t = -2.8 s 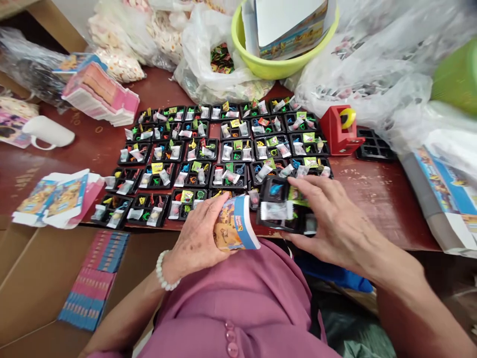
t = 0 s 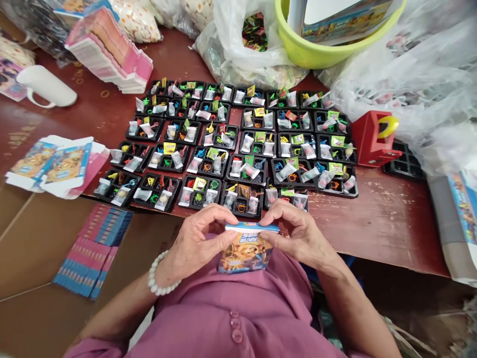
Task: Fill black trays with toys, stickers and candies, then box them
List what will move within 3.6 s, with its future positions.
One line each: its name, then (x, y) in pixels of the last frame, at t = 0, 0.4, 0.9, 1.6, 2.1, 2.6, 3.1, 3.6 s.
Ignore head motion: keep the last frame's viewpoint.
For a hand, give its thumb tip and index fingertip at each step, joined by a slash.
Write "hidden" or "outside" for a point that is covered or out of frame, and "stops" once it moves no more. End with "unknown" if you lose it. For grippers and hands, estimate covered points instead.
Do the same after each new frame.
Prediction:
blue cartoon toy box: (246, 249) (248, 252) (251, 247) (254, 254) (243, 261) (263, 255) (267, 252) (257, 222)
left hand: (236, 231)/(237, 228) (238, 220)/(236, 228) (238, 221)/(238, 232) (246, 250)/(243, 225) (243, 254)/(244, 245) (234, 234)/(244, 237) (238, 233)/(247, 237) (230, 212)/(235, 212)
right hand: (259, 232)/(263, 228) (256, 229)/(262, 231) (260, 228)/(265, 233) (253, 250)/(252, 238) (248, 257)/(246, 239) (310, 207)/(299, 196) (383, 140)/(389, 148) (380, 159)/(384, 167)

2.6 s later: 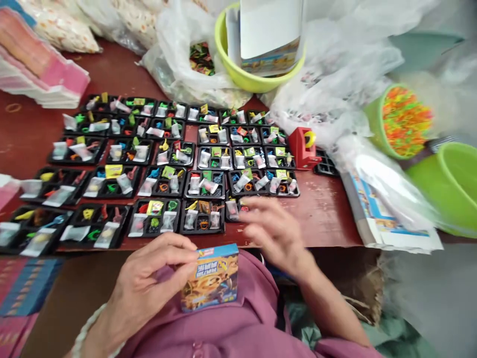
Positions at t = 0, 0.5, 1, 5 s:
blue cartoon toy box: (211, 277) (210, 275) (205, 250) outside
left hand: (191, 260)/(199, 261) (193, 257)/(202, 259) (183, 237)/(187, 236) (62, 240)/(6, 196)
right hand: (254, 218)/(246, 210) (308, 151)/(312, 157) (308, 166)/(311, 172) (169, 247)/(161, 211)

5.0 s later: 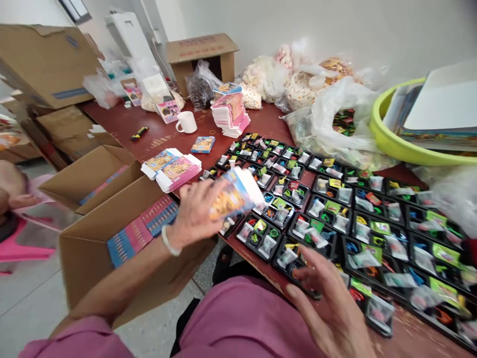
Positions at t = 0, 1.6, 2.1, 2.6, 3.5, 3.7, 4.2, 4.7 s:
blue cartoon toy box: (233, 196) (268, 251) (298, 250) (297, 256) (298, 259) (279, 272) (288, 286) (290, 290)
left hand: (217, 213)/(221, 180) (266, 258)/(263, 245) (280, 275)/(272, 263) (271, 266)/(268, 274) (269, 265)/(272, 256) (267, 265)/(257, 230) (269, 273)/(272, 242) (284, 268)/(292, 267)
right hand: (289, 274)/(299, 240) (269, 250)/(267, 238) (316, 256)/(311, 242) (313, 260)/(307, 239) (313, 270)/(305, 255) (295, 278)/(296, 255) (303, 296)/(313, 270) (320, 293)/(318, 280)

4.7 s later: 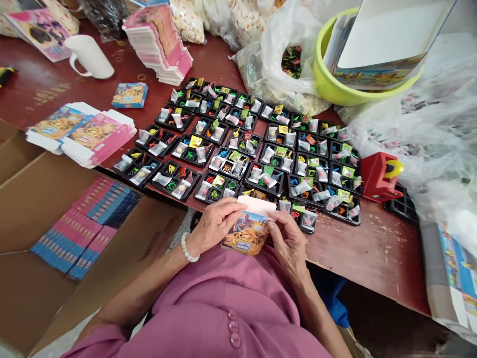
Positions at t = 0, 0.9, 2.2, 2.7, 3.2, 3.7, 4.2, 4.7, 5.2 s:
blue cartoon toy box: (247, 228) (251, 235) (256, 233) (256, 232) (257, 233) (257, 234) (260, 235) (196, 247) (220, 236)
left hand: (241, 212)/(248, 209) (249, 215)/(250, 216) (246, 225)/(253, 222) (245, 224)/(252, 222) (247, 224)/(252, 224) (248, 227)/(254, 224) (249, 234)/(263, 228) (177, 239)/(202, 224) (213, 261)/(226, 205)
right hand: (271, 222)/(269, 213) (268, 223)/(271, 226) (398, 179)/(398, 187) (400, 180)/(404, 186) unknown

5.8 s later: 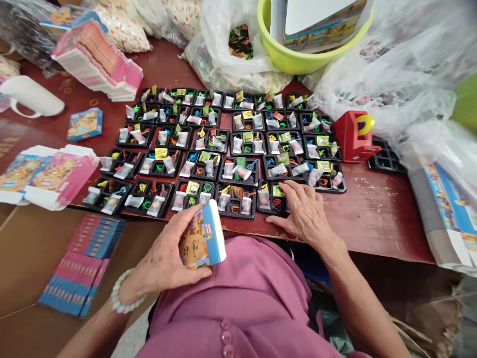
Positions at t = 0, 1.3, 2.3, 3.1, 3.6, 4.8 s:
blue cartoon toy box: (202, 237) (209, 240) (221, 237) (217, 244) (213, 245) (215, 254)
black tray of toys and candies: (277, 199) (259, 221) (250, 237) (235, 246) (211, 219) hidden
left hand: (203, 262)/(201, 204) (213, 263)/(210, 212) (217, 259)/(218, 210) (228, 264)/(218, 209) (207, 249)/(181, 212) (199, 233)/(199, 237)
right hand: (268, 212)/(278, 184) (253, 241)/(254, 194) (242, 262)/(233, 209) (240, 248)/(233, 229) (235, 236)/(237, 210) (228, 231)/(235, 233)

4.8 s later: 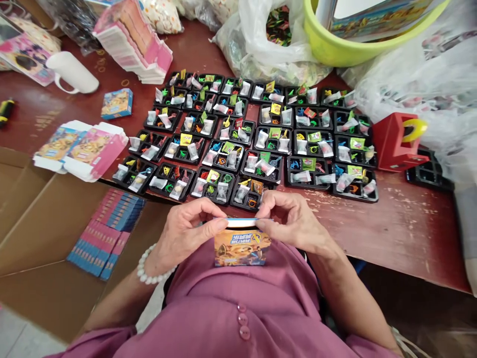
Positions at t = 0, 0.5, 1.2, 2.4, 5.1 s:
blue cartoon toy box: (241, 243) (242, 240) (336, 218) (336, 221) (113, 103)
left hand: (227, 221)/(225, 224) (232, 232)/(235, 227) (322, 217)/(344, 223) (329, 222)/(341, 221) unknown

